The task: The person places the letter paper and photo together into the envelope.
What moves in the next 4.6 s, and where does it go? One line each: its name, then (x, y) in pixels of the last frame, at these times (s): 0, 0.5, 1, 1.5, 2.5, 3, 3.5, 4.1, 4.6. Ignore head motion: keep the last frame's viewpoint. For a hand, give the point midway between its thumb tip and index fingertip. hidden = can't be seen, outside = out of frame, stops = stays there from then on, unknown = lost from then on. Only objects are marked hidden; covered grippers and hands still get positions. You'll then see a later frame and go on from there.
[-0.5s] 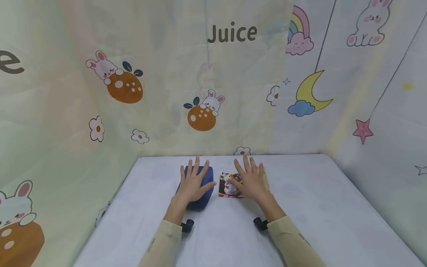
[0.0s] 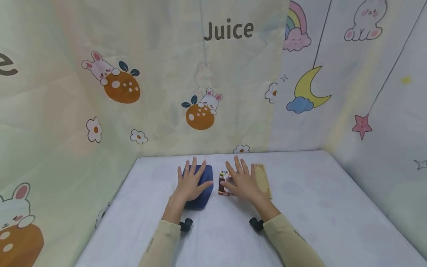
right hand: (226, 173) (221, 174) (215, 173) (209, 173) (206, 192) (206, 195) (208, 194) (210, 192) (211, 192)

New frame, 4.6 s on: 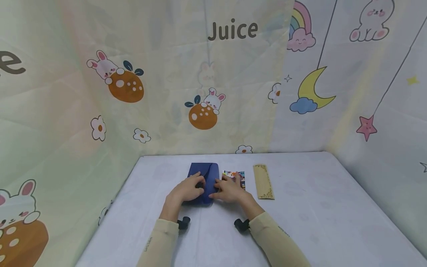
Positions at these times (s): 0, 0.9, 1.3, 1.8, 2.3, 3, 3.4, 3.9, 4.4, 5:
right hand: (213, 192) (214, 192) (215, 191) (215, 189) (219, 178) (232, 176) (234, 177) (236, 179) stops

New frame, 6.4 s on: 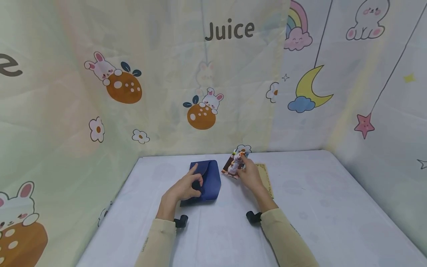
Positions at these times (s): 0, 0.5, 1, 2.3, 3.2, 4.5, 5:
colorful photo: (234, 165) (232, 162) (227, 162) (217, 177) (212, 179) (208, 180) (207, 180)
right hand: (242, 163) (240, 162) (234, 163) (224, 176) (219, 178) (212, 178) (210, 179)

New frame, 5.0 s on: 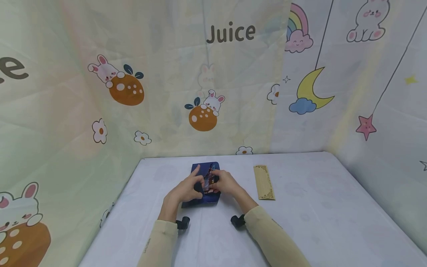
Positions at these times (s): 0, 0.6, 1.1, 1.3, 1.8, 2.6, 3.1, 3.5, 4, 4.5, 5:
right hand: (211, 181) (209, 182) (208, 182) (209, 183) (209, 183) (221, 174) (234, 169) (241, 167) (248, 166) (259, 165) (264, 168)

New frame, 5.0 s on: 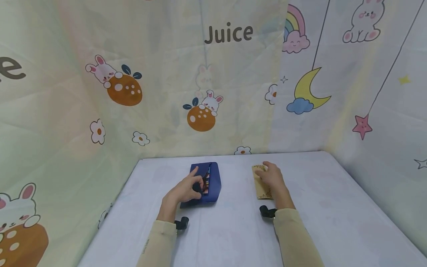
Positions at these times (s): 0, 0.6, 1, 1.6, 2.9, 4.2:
folded tan letter paper: (262, 182) (263, 182) (261, 182) (261, 182) (259, 181) (253, 172)
right hand: (263, 167) (264, 172) (264, 175) (264, 175) (257, 175) (256, 166)

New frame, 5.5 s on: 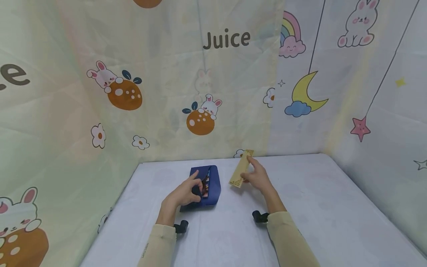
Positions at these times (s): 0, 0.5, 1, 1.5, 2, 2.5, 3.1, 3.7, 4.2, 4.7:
folded tan letter paper: (242, 168) (237, 167) (231, 168) (229, 170) (226, 172) (222, 174) (216, 179) (214, 183) (213, 185) (211, 186)
right hand: (246, 166) (241, 165) (235, 166) (234, 167) (232, 168) (227, 171) (221, 176) (218, 179) (216, 181) (214, 183)

